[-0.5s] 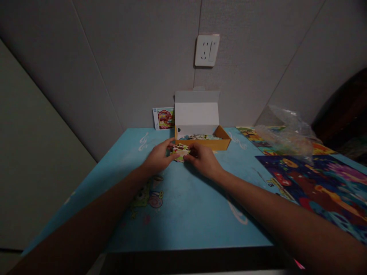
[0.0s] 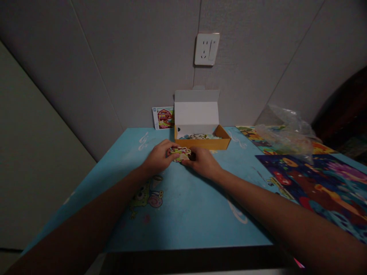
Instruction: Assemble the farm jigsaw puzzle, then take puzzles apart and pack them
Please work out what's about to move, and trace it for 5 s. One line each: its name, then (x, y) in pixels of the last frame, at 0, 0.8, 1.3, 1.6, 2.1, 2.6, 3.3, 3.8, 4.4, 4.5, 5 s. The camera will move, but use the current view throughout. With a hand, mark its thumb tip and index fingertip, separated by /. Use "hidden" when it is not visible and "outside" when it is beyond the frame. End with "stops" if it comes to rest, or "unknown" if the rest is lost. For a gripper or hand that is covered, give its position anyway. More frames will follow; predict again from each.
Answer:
stack of farm puzzle pieces: (181, 154) (180, 153) (181, 154) (181, 153) (188, 143) (201, 134) (212, 130) (206, 138) (197, 143) (193, 146) (191, 144)
yellow cardboard puzzle box: (200, 136) (200, 136) (200, 136) (200, 136) (200, 136) (192, 142) (194, 140) (194, 141) (203, 138) stops
left hand: (178, 154)/(180, 148) (180, 157)/(183, 144) (180, 158)/(184, 142) (179, 157)/(179, 151) (181, 155)/(182, 140) (179, 157)/(181, 146) (177, 155)/(176, 158) (178, 155)/(177, 157) (182, 157)/(183, 160) stops
right hand: (183, 161)/(188, 159) (184, 157)/(181, 143) (186, 158)/(184, 152) (187, 158)/(185, 151) (192, 146)/(192, 141) (204, 136)/(207, 136) (215, 130)/(218, 127) (210, 138)/(207, 130) (198, 152)/(189, 139) (197, 152)/(189, 141) (196, 147)/(193, 141)

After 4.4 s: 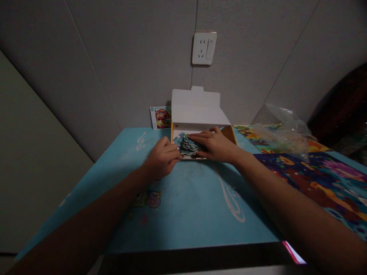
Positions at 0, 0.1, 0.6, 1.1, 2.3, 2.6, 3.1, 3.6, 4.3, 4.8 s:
stack of farm puzzle pieces: (195, 143) (191, 145) (189, 143) (187, 147) (194, 147) hidden hidden hidden hidden hidden
yellow cardboard puzzle box: (201, 137) (201, 138) (201, 138) (201, 138) (197, 142) (197, 147) (192, 153) (203, 139) (212, 127) (215, 126)
left hand: (180, 157)/(181, 160) (181, 157)/(181, 160) (181, 158)/(182, 160) (181, 159)/(182, 161) (181, 158)/(174, 132) (176, 157)/(156, 123) (177, 161)/(178, 148) (176, 159)/(173, 135) (177, 160)/(180, 146) (177, 160)/(177, 150)
right hand: (196, 152)/(187, 139) (195, 151)/(187, 140) (194, 147)/(191, 140) (190, 147)/(187, 136) (219, 131)/(215, 120) (230, 119)/(218, 123) (200, 166)/(190, 146) (204, 149)/(196, 135) (214, 138)/(216, 125) (222, 151)/(219, 148)

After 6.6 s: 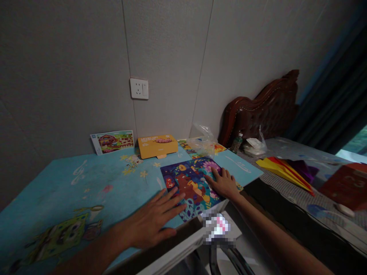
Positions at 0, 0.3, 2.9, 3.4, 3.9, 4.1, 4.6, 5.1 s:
purple forest animal jigsaw puzzle: (196, 186) (185, 191) (135, 197) stops
clear plastic bag: (202, 141) (202, 141) (124, 170) (131, 162) (128, 155) (127, 154) (130, 156) (124, 157)
left hand: (172, 234)/(185, 207) (163, 233)/(179, 217) (102, 172)/(110, 162) (114, 168)/(111, 165) (101, 161)/(100, 159) (97, 159)/(97, 162) (119, 168)/(122, 172) (102, 161)/(99, 165)
right hand: (207, 176)/(213, 168) (198, 181)/(205, 171) (140, 150)/(132, 157) (139, 153)/(141, 160) (143, 151)/(145, 158) (145, 150)/(146, 154) (122, 171)/(125, 167) (141, 154)/(145, 145)

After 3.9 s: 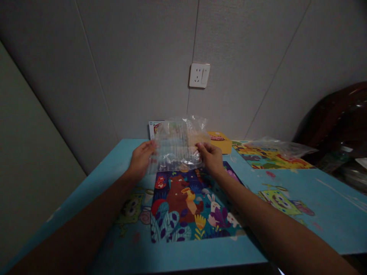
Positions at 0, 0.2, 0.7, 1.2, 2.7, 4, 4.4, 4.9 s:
clear plastic bag: (179, 145) (177, 145) (183, 146) (176, 147) (160, 148) (131, 155) stops
left hand: (158, 146)/(156, 144) (155, 143)/(154, 146) (174, 158)/(176, 162) (160, 146)/(156, 150) (169, 157)/(163, 144) (168, 170)/(167, 165) (163, 166)/(167, 159) (165, 167)/(170, 165)
right hand: (198, 144)/(198, 153) (199, 144)/(198, 148) (176, 161)/(178, 157) (196, 147)/(200, 138) (183, 159)/(181, 152) (178, 172)/(180, 163) (180, 168)/(180, 163) (180, 166)/(180, 164)

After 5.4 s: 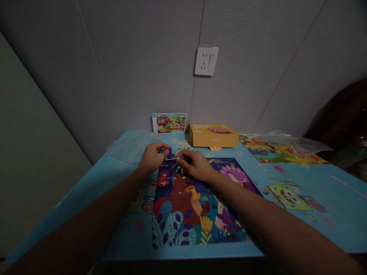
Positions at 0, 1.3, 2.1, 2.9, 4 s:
stack of purple puzzle pieces: (171, 158) (182, 163) (175, 156) (184, 155) (183, 158)
left hand: (169, 152)/(172, 149) (185, 166)/(187, 159) (176, 155)/(176, 151) (182, 156)/(185, 149) (186, 160)/(188, 155)
right hand: (178, 161)/(177, 162) (203, 167)/(200, 155) (190, 158)/(188, 156) (191, 156)/(187, 156) (185, 161)/(187, 150)

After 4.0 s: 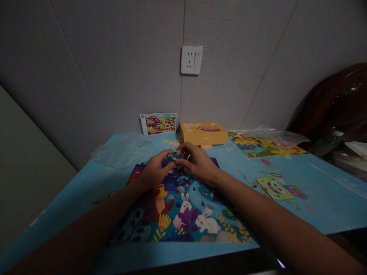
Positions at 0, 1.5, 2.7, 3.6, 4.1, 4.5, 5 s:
small bunch of purple puzzle pieces: hidden (207, 157) (204, 157) (205, 151) (211, 164) (199, 167) (194, 166)
left hand: (176, 161)/(178, 155) (174, 164)/(178, 157) (174, 165)/(178, 157) (174, 165)/(178, 157) (173, 164)/(176, 156) (171, 162)/(170, 150) (172, 162)/(169, 154)
right hand: (176, 162)/(177, 151) (205, 164)/(205, 160) (197, 168)/(202, 161) (197, 156)/(206, 156) (208, 175)/(212, 165) (194, 180)/(201, 168) (191, 180)/(192, 163)

